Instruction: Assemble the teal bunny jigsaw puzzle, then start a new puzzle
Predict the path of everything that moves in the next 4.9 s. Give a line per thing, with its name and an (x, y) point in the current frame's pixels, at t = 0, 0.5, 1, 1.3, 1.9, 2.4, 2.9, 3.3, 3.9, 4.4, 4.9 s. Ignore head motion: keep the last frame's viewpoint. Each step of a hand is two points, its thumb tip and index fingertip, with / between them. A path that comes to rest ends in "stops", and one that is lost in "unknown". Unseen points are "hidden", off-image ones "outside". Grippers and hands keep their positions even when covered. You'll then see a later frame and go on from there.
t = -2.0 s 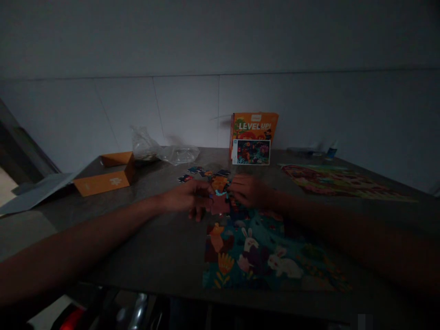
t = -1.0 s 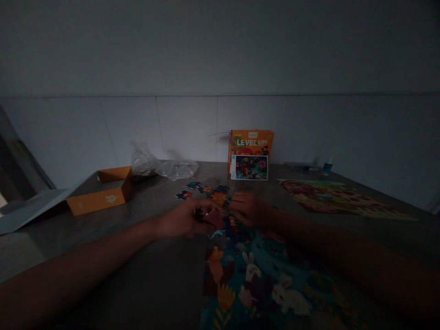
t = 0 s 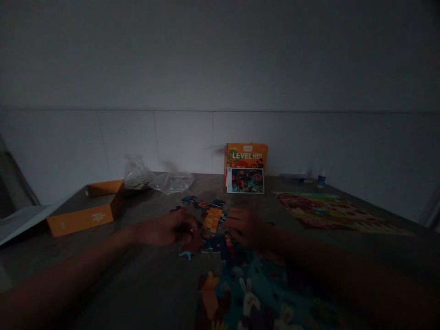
red-brown puzzle piece with light blue corner: (190, 245) (191, 243) (192, 254) (201, 260) (199, 256) (189, 263) (188, 301) (184, 302) (189, 297) (190, 296) (183, 307)
left hand: (191, 241)/(196, 243) (192, 241)/(194, 250) (194, 246)/(198, 247) (206, 251)/(207, 255) (207, 245)/(203, 251) (197, 259)/(186, 254) (196, 291)/(191, 283) (192, 288)/(187, 283) outside/(193, 282) outside/(192, 283) (194, 316)/(200, 314)

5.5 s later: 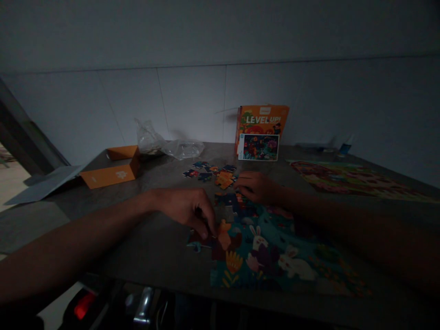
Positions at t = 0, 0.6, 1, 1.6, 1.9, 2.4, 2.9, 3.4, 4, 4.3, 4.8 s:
red-brown puzzle piece with light blue corner: (200, 240) (200, 240) (203, 230) (208, 224) (208, 225) stops
light blue leaf-pattern puzzle piece: hidden hidden hidden (243, 181) (240, 180) (241, 176) (233, 182) (229, 188) (228, 189) (226, 190) (223, 194)
left hand: (208, 241)/(218, 244) (209, 240)/(220, 230) (206, 252)/(221, 233) (212, 241)/(225, 232) (212, 241)/(223, 232) (211, 187)/(215, 190) (223, 193)/(228, 170) (226, 197)/(234, 179) (225, 188)/(222, 194) (220, 184)/(224, 183) (220, 191)/(223, 186)
right hand: (239, 187)/(236, 191) (239, 187)/(236, 192) (239, 187)/(236, 191) (253, 171)/(249, 174) (245, 174)/(247, 176) (241, 181)/(244, 176) (240, 186)/(240, 188) (237, 192)/(235, 192) (235, 191)/(236, 190) (236, 190)/(234, 190) (236, 190)/(237, 192)

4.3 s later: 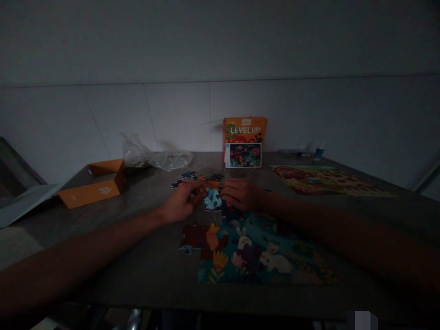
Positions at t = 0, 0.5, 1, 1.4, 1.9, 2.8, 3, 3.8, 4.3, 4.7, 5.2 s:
light blue leaf-pattern puzzle piece: (213, 199) (210, 204) (200, 189) (202, 188) (202, 188) (207, 206) (206, 223) (200, 227) (201, 235) (201, 242) (196, 251)
left hand: (206, 194)/(210, 192) (207, 200)/(210, 196) (197, 191)/(194, 189) (199, 190)/(195, 190) (199, 191)/(202, 181) (206, 204)/(205, 199) (208, 216)/(202, 212) (208, 219)/(209, 212) (191, 236)/(208, 229) (191, 254)/(200, 231) (184, 271)/(199, 241)
right hand: (222, 198)/(221, 198) (222, 198)/(224, 200) (222, 196)/(220, 198) (223, 197)/(215, 196) (221, 197)/(213, 194) (222, 196)/(216, 195) stops

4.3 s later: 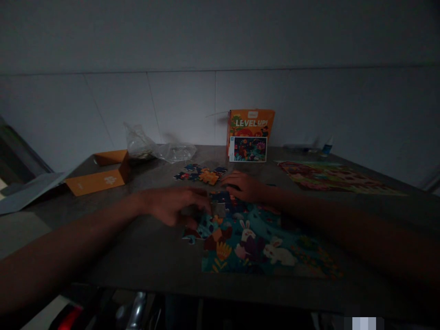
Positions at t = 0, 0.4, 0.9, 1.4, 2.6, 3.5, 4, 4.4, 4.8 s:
light blue leaf-pattern puzzle piece: (204, 225) (204, 233) (200, 241) (201, 243) (197, 205) stops
left hand: (195, 226)/(211, 221) (194, 244)/(204, 222) (187, 259)/(203, 231) (188, 263)/(202, 234) (202, 194)/(198, 186) (197, 172)/(198, 168) (206, 170)/(200, 169) (207, 169)/(195, 170) (205, 169)/(194, 171)

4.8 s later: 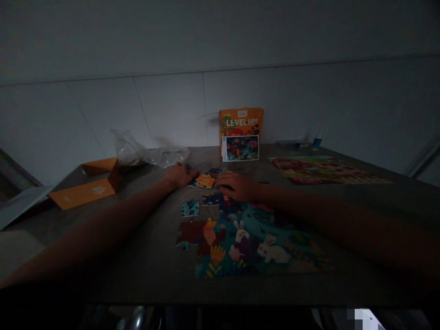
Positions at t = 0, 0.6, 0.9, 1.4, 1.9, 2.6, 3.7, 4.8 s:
navy puzzle piece with orange figure: hidden hidden (193, 164) (209, 183) (207, 179) (207, 177) (208, 180) (209, 189)
orange patterned puzzle piece: (205, 181) (205, 181) (205, 181) hidden hidden hidden hidden (195, 174)
left hand: (198, 171)/(188, 174) (198, 173)/(189, 172) (194, 160)/(193, 160) (214, 186)/(212, 181) (205, 183)/(205, 180) (209, 181)/(211, 177) (210, 184)/(207, 178) (203, 184)/(200, 192)
right hand: (220, 189)/(213, 189) (222, 186)/(215, 187) (224, 182)/(216, 180) (219, 190)/(210, 184) (221, 186)/(210, 181) (222, 188)/(211, 188) (224, 185)/(208, 175) (223, 188)/(209, 185)

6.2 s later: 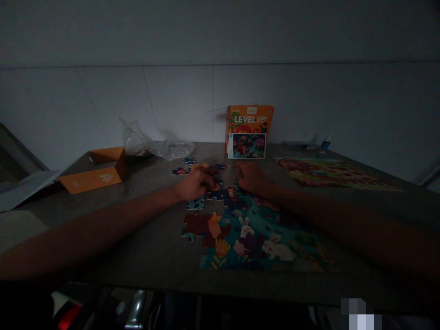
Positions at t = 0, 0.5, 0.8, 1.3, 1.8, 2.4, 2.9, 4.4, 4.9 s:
left hand: (205, 187)/(213, 194) (207, 188)/(212, 190) (207, 186)/(213, 189) (207, 186)/(214, 188) (208, 186)/(214, 188) (208, 186)/(215, 188) (190, 174)/(180, 177) (195, 175)/(190, 171) unknown
right hand: (241, 177)/(233, 169) (239, 177)/(233, 176) stops

